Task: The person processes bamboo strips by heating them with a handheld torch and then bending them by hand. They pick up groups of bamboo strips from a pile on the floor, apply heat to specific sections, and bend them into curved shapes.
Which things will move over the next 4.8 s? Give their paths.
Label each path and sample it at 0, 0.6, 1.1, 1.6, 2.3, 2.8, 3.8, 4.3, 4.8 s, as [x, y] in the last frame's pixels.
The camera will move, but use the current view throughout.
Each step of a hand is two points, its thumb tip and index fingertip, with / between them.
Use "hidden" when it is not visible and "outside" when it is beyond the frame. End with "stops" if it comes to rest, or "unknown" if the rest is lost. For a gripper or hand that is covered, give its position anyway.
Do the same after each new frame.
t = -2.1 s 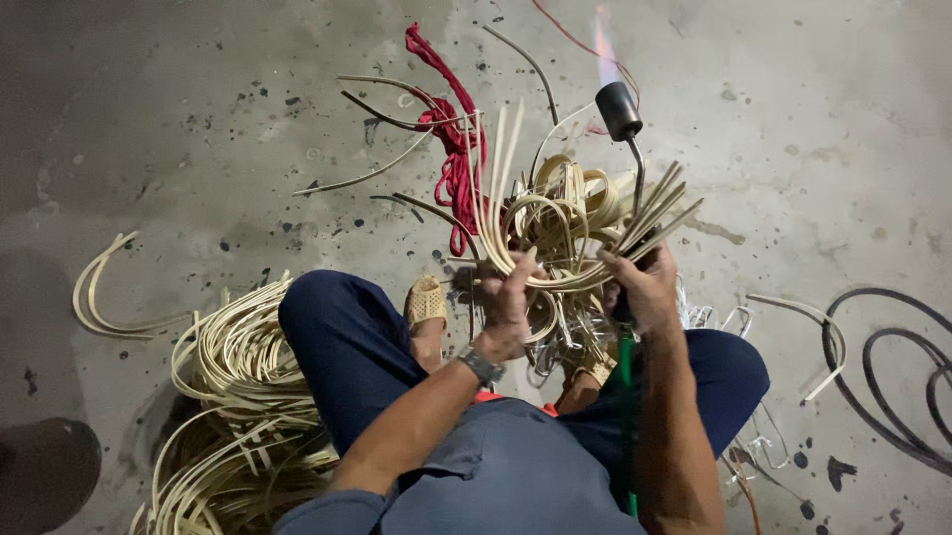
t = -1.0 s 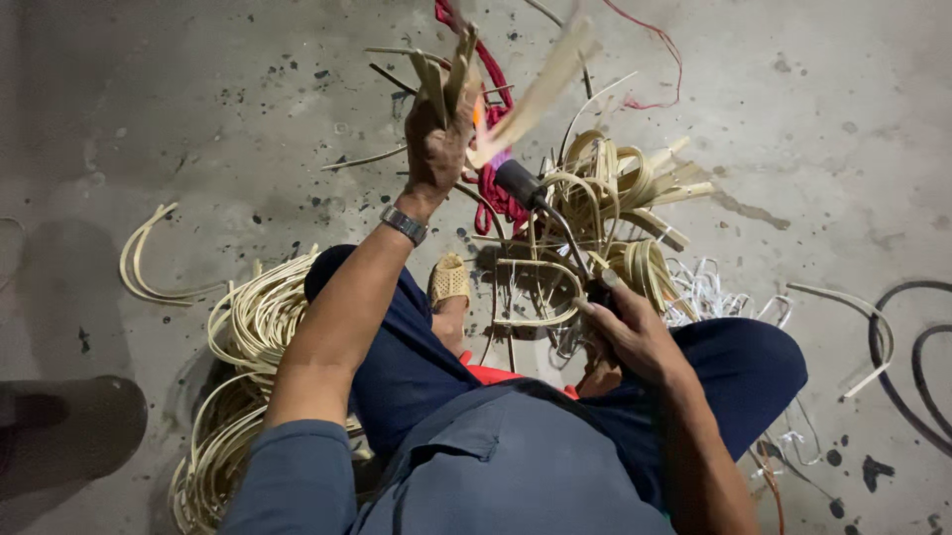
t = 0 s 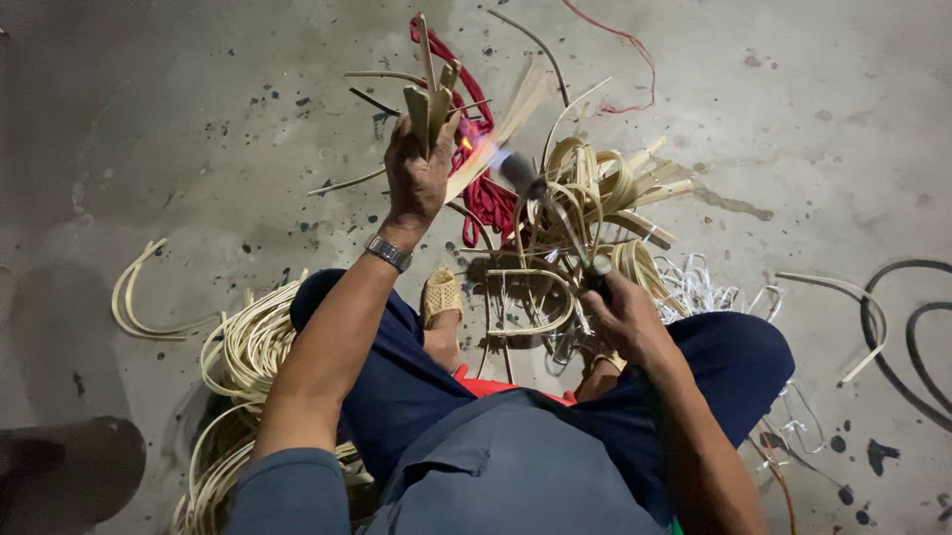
handheld gas torch with green hose: [556, 214] [563, 218] [556, 229] [574, 221] [556, 131] [559, 221] [571, 206] [569, 232] [574, 231]
bundle of curved bamboo strips: [458, 181] [456, 203] [453, 206] [451, 211] [466, 225] [444, 200] [440, 239] [447, 186] [472, 183]
left hand: [452, 123]/[445, 113] [445, 115]/[441, 120] [444, 120]/[442, 117] [448, 129]/[444, 125] [464, 155]/[458, 147] [411, 113]/[419, 125] [396, 137]/[395, 152] [495, 250]/[487, 245] [474, 289]/[486, 285]
right hand: [584, 297]/[596, 300] [593, 296]/[597, 289] [590, 304]/[598, 293] [610, 289]/[628, 298] [589, 210]/[609, 212] [590, 301]/[611, 308] [603, 275]/[615, 285] [623, 310]/[637, 315] [634, 307]/[639, 320]

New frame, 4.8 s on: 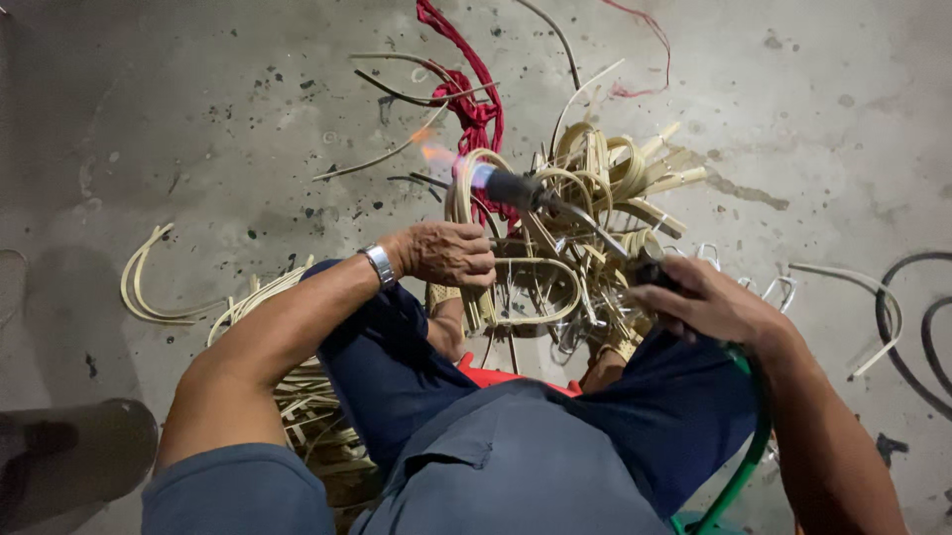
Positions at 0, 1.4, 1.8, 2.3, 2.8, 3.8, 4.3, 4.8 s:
handheld gas torch with green hose: [577, 217] [578, 213] [607, 196] [603, 227] [571, 229] [570, 212] [572, 191] [555, 211]
bundle of curved bamboo strips: [473, 168] [477, 151] [479, 153] [446, 122] [468, 174] [470, 131] [467, 136] [443, 171]
left hand: [476, 275]/[487, 271] [473, 247]/[470, 250] [468, 244]/[462, 252] [482, 208]/[479, 205] [379, 127]/[384, 124] [398, 189]/[400, 181] [403, 190]/[406, 178] [395, 133]/[409, 142]
right hand: [638, 295]/[642, 308] [650, 290]/[675, 305] [651, 268]/[665, 279] [642, 302]/[642, 301] [621, 305]/[614, 300] [610, 302]/[603, 296] [601, 267]/[602, 275] [602, 293]/[594, 284]

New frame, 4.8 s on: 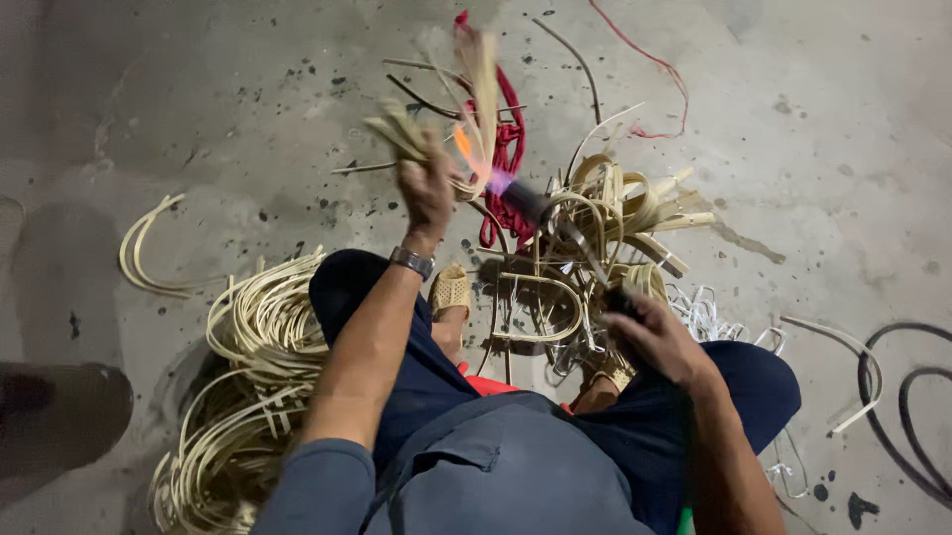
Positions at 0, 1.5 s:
bundle of curved bamboo strips: [470, 186] [130, 388]
left hand: [430, 143]/[440, 154] [262, 384]/[263, 376]
right hand: [610, 322]/[603, 313] [641, 255]/[649, 260]

